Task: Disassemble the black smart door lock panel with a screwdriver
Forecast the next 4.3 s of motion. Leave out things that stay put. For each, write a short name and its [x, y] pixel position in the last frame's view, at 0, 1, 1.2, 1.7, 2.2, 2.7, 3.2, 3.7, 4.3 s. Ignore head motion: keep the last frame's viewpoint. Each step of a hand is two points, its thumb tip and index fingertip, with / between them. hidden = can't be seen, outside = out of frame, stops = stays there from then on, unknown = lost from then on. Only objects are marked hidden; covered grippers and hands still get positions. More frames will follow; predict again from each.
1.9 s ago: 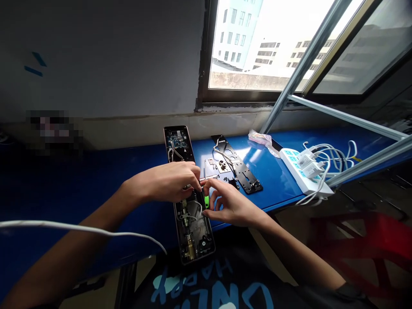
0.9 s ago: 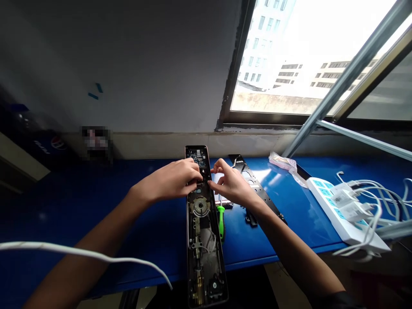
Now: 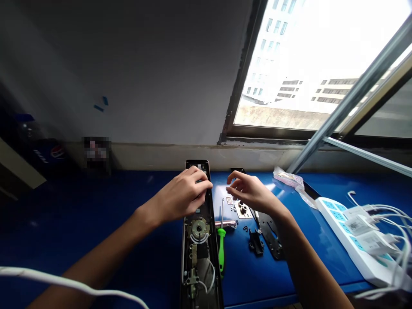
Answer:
small black plastic bracket: [256, 242] [256, 242] [256, 242] [256, 242] [256, 242] [256, 242] [256, 242] [254, 234] [251, 223]
left hand: [204, 192]/[211, 190] [220, 200]/[224, 200] [197, 187]/[204, 185] [188, 181]/[191, 185] [187, 181]/[189, 185] [188, 178]/[192, 182] [199, 187]/[208, 188] [239, 228]/[238, 234] [231, 206]/[235, 207]
right hand: [228, 191]/[230, 189] [225, 187]/[227, 185] [222, 179]/[227, 177] [201, 191]/[201, 189] [200, 194]/[196, 194] [198, 195]/[199, 196] [220, 198]/[220, 193] [251, 234]/[257, 233] [242, 218]/[248, 218]

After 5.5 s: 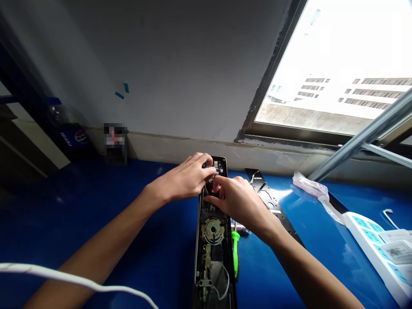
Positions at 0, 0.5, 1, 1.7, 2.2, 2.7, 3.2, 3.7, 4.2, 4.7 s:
black smart door lock panel: [213, 234] [213, 234] [214, 231] [213, 231] [214, 230] [214, 233] [218, 234] [219, 241] [220, 243] [221, 245]
green and black screwdriver: [236, 241] [236, 241] [236, 241] [236, 241] [243, 207] [235, 206] [241, 220] stops
small black plastic bracket: [211, 191] [210, 197] [216, 204] [216, 204] [216, 204] [216, 204] [216, 204] hidden hidden hidden
left hand: [208, 176]/[209, 183] [203, 167]/[210, 172] [202, 171]/[214, 167] [204, 173]/[215, 161] [205, 177]/[216, 163] [208, 181]/[218, 168] [209, 182]/[217, 168] [211, 188]/[219, 169] [213, 198]/[219, 161] [213, 197]/[221, 165]
right hand: [208, 199]/[215, 195] [210, 203]/[221, 203] [225, 189]/[228, 188] [235, 209]/[232, 210] [239, 179]/[231, 178] [222, 184]/[224, 178] [237, 170]/[236, 175] [224, 187]/[211, 184] [225, 190]/[217, 182] [224, 190]/[215, 189]

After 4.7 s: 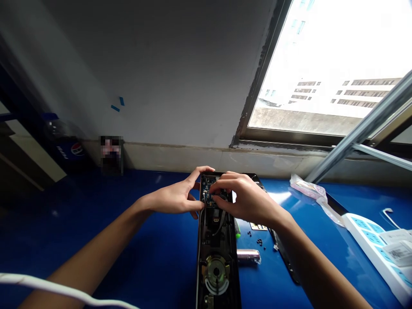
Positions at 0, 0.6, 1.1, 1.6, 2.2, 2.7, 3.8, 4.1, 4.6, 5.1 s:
black smart door lock panel: [216, 256] [216, 258] [217, 258] [217, 260] [217, 259] [216, 261] [217, 265] stops
left hand: [208, 206]/[215, 173] [209, 215]/[214, 172] [209, 214]/[214, 171] [208, 213]/[214, 171] [207, 213]/[214, 172] [209, 213]/[215, 171] [220, 227]/[209, 189] [219, 227]/[207, 200] [216, 227]/[207, 203] [216, 227]/[213, 220]
right hand: [219, 197]/[210, 197] [214, 197]/[211, 198] [209, 197]/[214, 198] [209, 194]/[210, 195] [214, 192]/[220, 203] [212, 192]/[215, 199] [219, 209]/[210, 198] [216, 211]/[211, 203] [218, 214]/[210, 211] [229, 223]/[222, 224]

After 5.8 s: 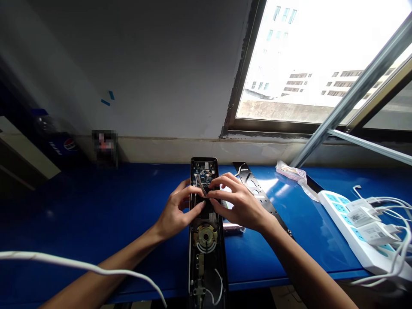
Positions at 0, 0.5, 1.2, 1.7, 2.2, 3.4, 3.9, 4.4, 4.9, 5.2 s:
green and black screwdriver: hidden hidden [227, 182] [255, 170] [248, 176] [246, 168] [242, 173] [247, 176] [244, 179] [232, 170]
left hand: [205, 203]/[203, 199] [205, 203]/[202, 198] [206, 210]/[211, 199] [232, 212]/[233, 210] [229, 219]/[229, 214] [195, 201]/[203, 190] [196, 196]/[201, 192] [196, 198]/[201, 195] stops
right hand: [213, 199]/[207, 199] [216, 196]/[210, 195] [226, 184]/[227, 181] [252, 167]/[257, 153] [244, 173]/[249, 158] [252, 164]/[275, 148] [251, 168]/[271, 156] [253, 172]/[279, 160] [249, 178]/[280, 159] [228, 174]/[256, 142]

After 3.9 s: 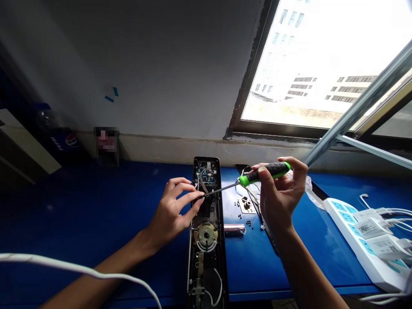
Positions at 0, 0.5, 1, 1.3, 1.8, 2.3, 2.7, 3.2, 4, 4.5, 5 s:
green and black screwdriver: [250, 178] [255, 181] [253, 184] [243, 176] [218, 160] [200, 166] [197, 167] [197, 165] [202, 166] [207, 171] [207, 171]
left hand: [199, 199]/[204, 195] [199, 201]/[204, 198] [202, 204]/[204, 202] [202, 203]/[203, 201] [201, 201]/[201, 184] [195, 199]/[197, 183] [197, 199]/[198, 185] [198, 199]/[198, 180] stops
right hand: [259, 173]/[282, 161] [262, 177]/[291, 165] [258, 183]/[294, 165] [236, 179]/[273, 146] [215, 173]/[235, 126] [201, 177]/[203, 141] [198, 177]/[198, 144] [197, 177]/[192, 141] [217, 167]/[199, 138] [205, 178]/[201, 155] [215, 173]/[203, 146]

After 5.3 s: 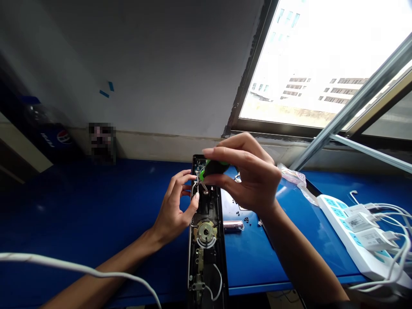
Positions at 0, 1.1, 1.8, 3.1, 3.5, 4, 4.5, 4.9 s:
green and black screwdriver: [210, 169] [204, 175] [265, 151] [244, 169] [262, 162] [249, 153] [251, 158] [251, 163]
left hand: [198, 196]/[196, 178] [200, 199]/[196, 178] [206, 200]/[205, 180] [234, 206]/[228, 207] [228, 201]/[237, 190] [211, 201]/[212, 196] [206, 199]/[208, 201] [208, 202]/[209, 204]
right hand: [209, 178]/[206, 151] [204, 182]/[189, 161] [248, 161]/[281, 113] [238, 172]/[238, 157] [253, 155]/[258, 133] [244, 142]/[261, 126] [246, 151]/[264, 127] [246, 154]/[263, 127]

